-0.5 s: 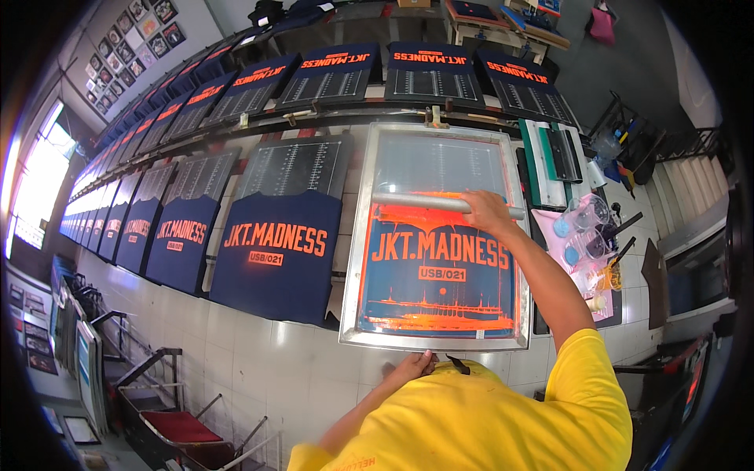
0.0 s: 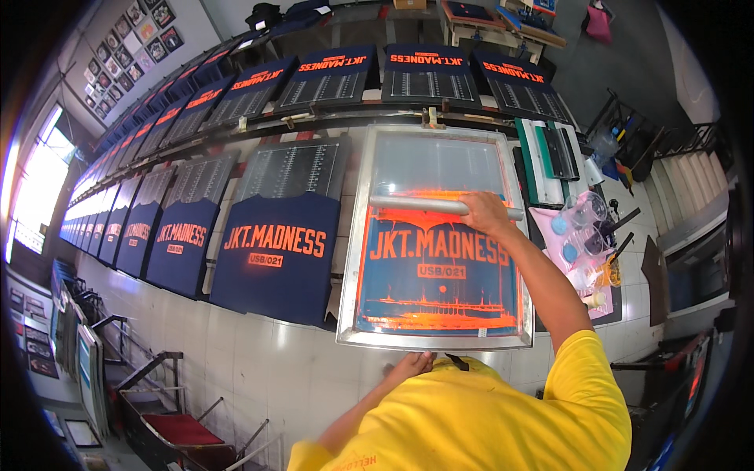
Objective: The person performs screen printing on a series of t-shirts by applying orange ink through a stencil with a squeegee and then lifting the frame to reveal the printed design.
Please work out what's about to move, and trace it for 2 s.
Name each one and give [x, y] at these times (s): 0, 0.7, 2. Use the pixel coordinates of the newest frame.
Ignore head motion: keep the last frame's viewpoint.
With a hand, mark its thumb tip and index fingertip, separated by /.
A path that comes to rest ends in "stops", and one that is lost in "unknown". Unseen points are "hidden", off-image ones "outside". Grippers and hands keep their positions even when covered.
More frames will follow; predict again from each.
squeegee with long aluminum handle: [445, 207] [446, 244] [442, 323]
right hand: [465, 215]/[465, 207] [466, 253]/[463, 245] [455, 340]/[457, 329]

